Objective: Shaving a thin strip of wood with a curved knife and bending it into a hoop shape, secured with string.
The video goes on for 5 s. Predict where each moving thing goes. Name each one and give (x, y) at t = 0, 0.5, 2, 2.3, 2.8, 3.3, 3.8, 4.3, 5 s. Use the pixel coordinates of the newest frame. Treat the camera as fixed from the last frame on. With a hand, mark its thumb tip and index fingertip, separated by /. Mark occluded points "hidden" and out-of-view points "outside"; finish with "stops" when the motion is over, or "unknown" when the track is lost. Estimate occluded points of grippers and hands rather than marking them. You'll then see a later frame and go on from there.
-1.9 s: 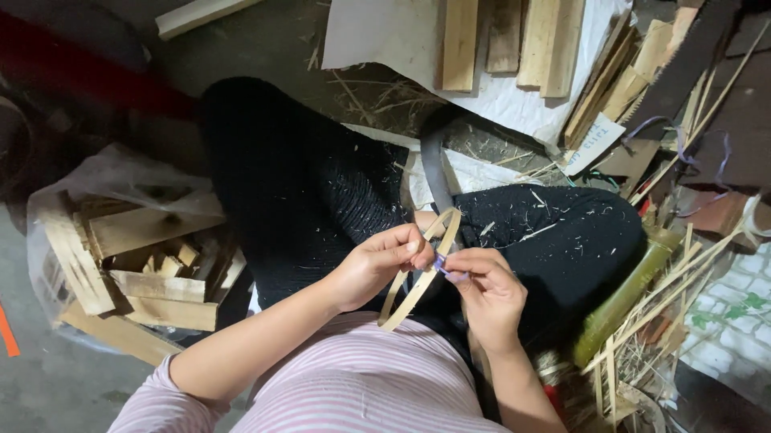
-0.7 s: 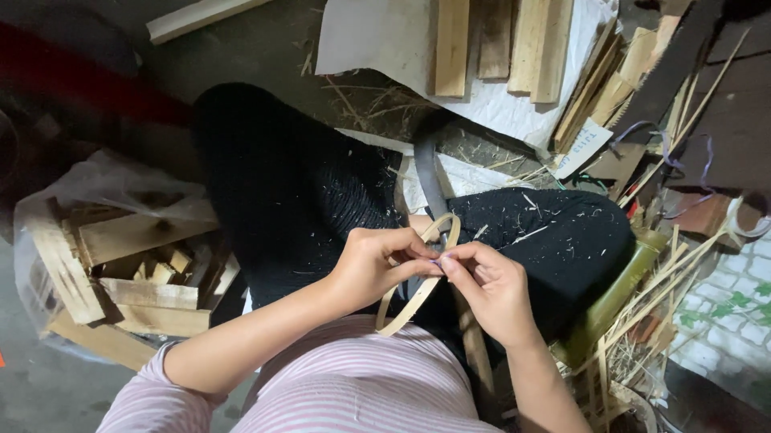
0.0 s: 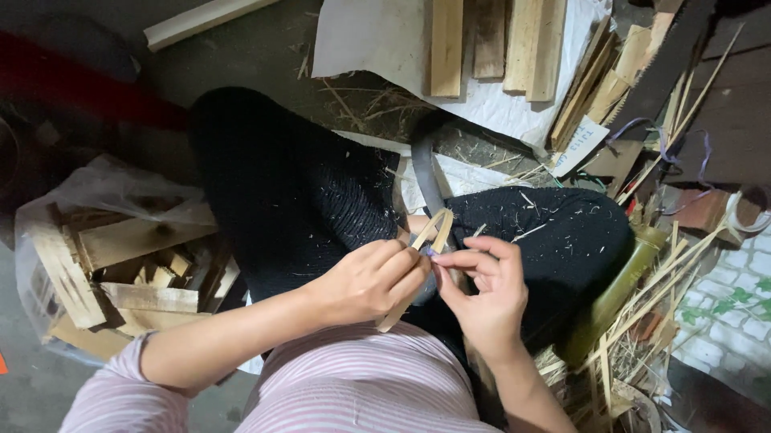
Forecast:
thin wooden hoop tied with purple string: (419, 265) (416, 275) (434, 149) (477, 136) (502, 142) (519, 85) (508, 131) (498, 150) (469, 188)
left hand: (426, 271)/(428, 262) (429, 267)/(427, 276) (359, 115)/(370, 115) (382, 103)/(399, 125) (402, 97)/(409, 128) (409, 85)/(421, 116) (402, 125)/(427, 173) (370, 116)/(419, 129) (407, 114)/(444, 114)
right hand: (434, 267)/(468, 238) (429, 280)/(442, 268) (481, 150)/(455, 141) (619, 124)/(554, 128) (633, 136)/(604, 152) (671, 130)/(599, 105) (630, 119)/(613, 145) (606, 138)/(601, 168) (560, 150)/(551, 183)

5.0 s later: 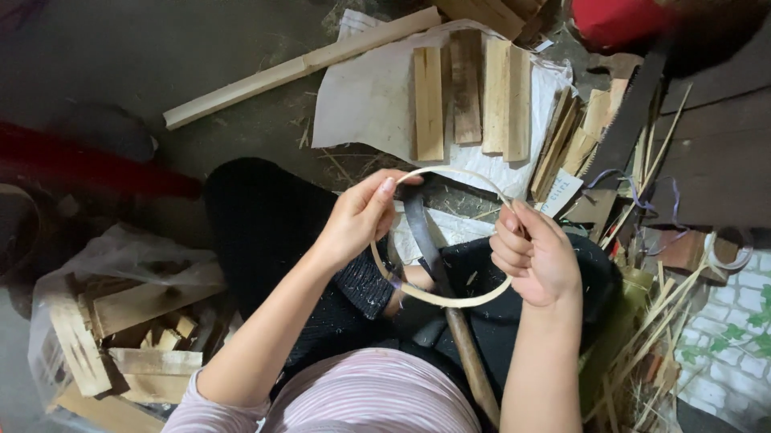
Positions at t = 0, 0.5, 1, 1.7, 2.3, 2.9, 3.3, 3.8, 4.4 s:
thin wooden hoop tied with purple string: (446, 237) (428, 266) (423, 272) (438, 183) (442, 216) (426, 213) (425, 220) (425, 242) (420, 255)
left hand: (388, 179)/(418, 177) (457, 204)/(440, 199) (442, 210)/(416, 216) (375, 148)/(377, 176) (361, 150)/(396, 188) (373, 132)/(365, 171) (397, 160)/(384, 198) (403, 172)/(387, 209) (403, 180)/(384, 213)
right hand: (518, 201)/(514, 229) (490, 212)/(487, 245) (475, 220)/(470, 256) (590, 177)/(519, 175) (501, 192)/(496, 161) (491, 209)/(479, 175) (485, 192)/(511, 139) (443, 186)/(427, 179) (416, 191)/(443, 200)

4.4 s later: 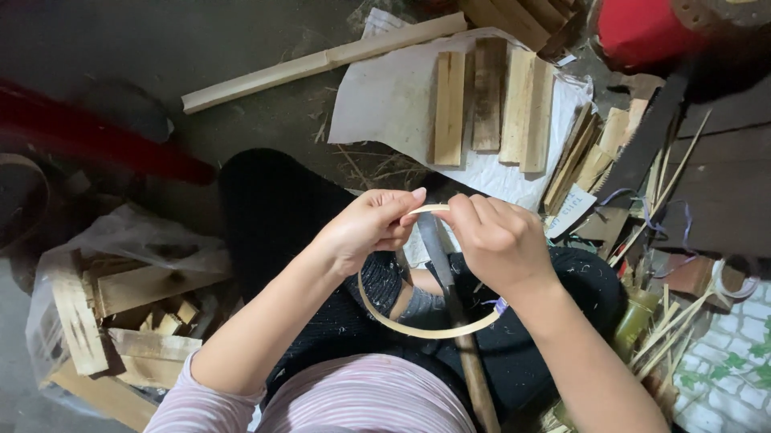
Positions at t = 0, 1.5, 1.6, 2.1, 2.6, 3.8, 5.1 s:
thin wooden hoop tied with purple string: (434, 271) (458, 219) (455, 220) (438, 258) (445, 262) (475, 186) (452, 226)
left hand: (422, 192)/(400, 224) (396, 190)/(410, 175) (395, 192)/(407, 175) (442, 190)/(426, 188) (446, 191)/(431, 198) (409, 150)/(422, 161) (381, 191)/(390, 214)
right hand: (435, 204)/(462, 216) (546, 205)/(530, 183) (540, 205)/(524, 181) (468, 208)/(476, 191) (463, 208)/(479, 202) (586, 179)/(526, 169) (525, 209)/(515, 229)

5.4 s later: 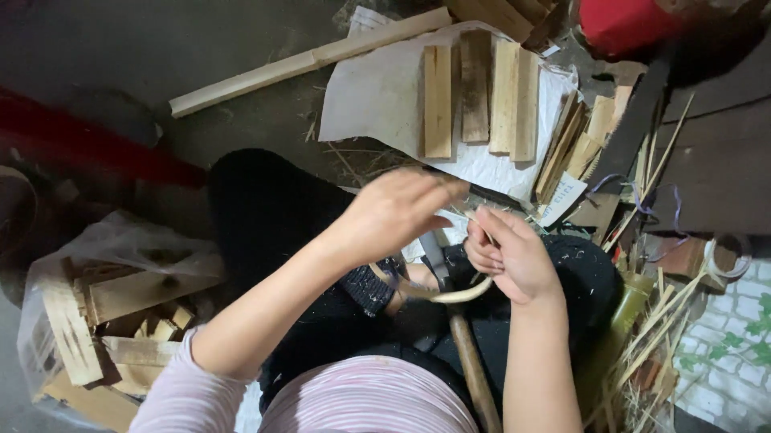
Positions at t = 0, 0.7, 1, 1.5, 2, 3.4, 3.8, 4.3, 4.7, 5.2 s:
thin wooden hoop tied with purple string: (434, 253) (447, 253) (380, 156) (384, 151) (376, 170) (441, 202) (435, 225) (416, 252) (442, 218) (450, 233)
curved knife with wooden handle: (451, 298) (451, 298) (451, 298) (444, 282) (439, 289) (437, 269) (420, 281) (476, 267) (473, 278) (405, 292)
left hand: (453, 221)/(461, 184) (423, 229)/(421, 238) (378, 196)/(402, 190) (364, 195)/(379, 169) (299, 158)/(320, 134) (413, 236)/(431, 218) (407, 265)/(418, 261) (411, 301)/(415, 302) (421, 250)/(444, 242) (398, 268)/(401, 274)
right hand: (485, 208)/(479, 239) (485, 206)/(469, 215) (449, 210)/(464, 201) (414, 225)/(442, 206) (429, 251)/(440, 260) (424, 316)/(441, 280) (424, 341)/(434, 311) (459, 330)/(460, 319) (467, 345)/(454, 326) (415, 353)/(430, 321)

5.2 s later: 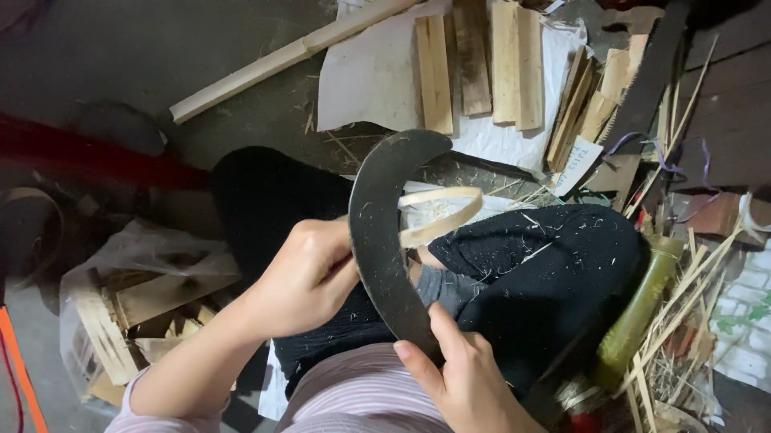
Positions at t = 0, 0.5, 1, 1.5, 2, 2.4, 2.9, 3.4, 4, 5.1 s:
thin wooden hoop tied with purple string: (422, 219) (422, 212) (414, 216) (411, 202) (382, 256) (410, 198) (374, 226) (439, 193) (445, 247) (427, 296)
curved knife with wooden handle: (388, 283) (433, 272) (394, 276) (406, 272) (421, 268) (433, 264) (422, 267) (410, 270) (387, 292) (398, 282)
left hand: (368, 263)/(370, 269) (387, 239)/(406, 244) (374, 259)/(382, 266) (380, 241)/(394, 237) (333, 288)/(340, 320) (396, 233)/(405, 222) (349, 276)/(363, 273) (394, 226)/(416, 216) (378, 278)/(381, 292) (385, 243)/(375, 274)
right hand: (405, 345)/(423, 309) (443, 347)/(449, 309) (409, 347)/(418, 321) (427, 358)/(431, 324) (603, 266)/(603, 250) (443, 349)/(442, 325) (636, 306)/(654, 282) (430, 347)/(435, 322) (469, 319)/(466, 309) (416, 348)/(440, 315)

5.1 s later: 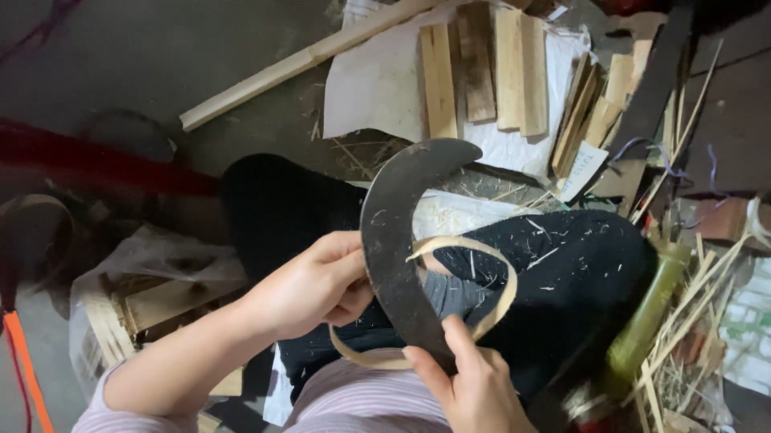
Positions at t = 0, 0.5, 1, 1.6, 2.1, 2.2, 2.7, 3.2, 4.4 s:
thin wooden hoop tied with purple string: (424, 303) (403, 334) (417, 332) (425, 309) (400, 350) (402, 326) (380, 186) (414, 222) (403, 226)
curved knife with wooden handle: (398, 289) (359, 304) (376, 310) (386, 308) (492, 264) (516, 277) (519, 276) (402, 287) (396, 290)
left hand: (383, 250)/(372, 281) (343, 283)/(329, 316) (360, 291)/(347, 323) (365, 252)/(378, 275) (357, 293)/(339, 330) (338, 279)/(340, 303) (373, 250)/(371, 268) (377, 266)/(400, 259) (362, 264)/(388, 254)
right hand: (415, 356)/(440, 323) (396, 372)/(412, 343) (400, 379)/(418, 359) (412, 391)/(417, 359) (480, 331)/(480, 327) (511, 367)/(488, 343) (511, 348)/(499, 352) (415, 354)/(418, 340) (418, 369)/(423, 335)

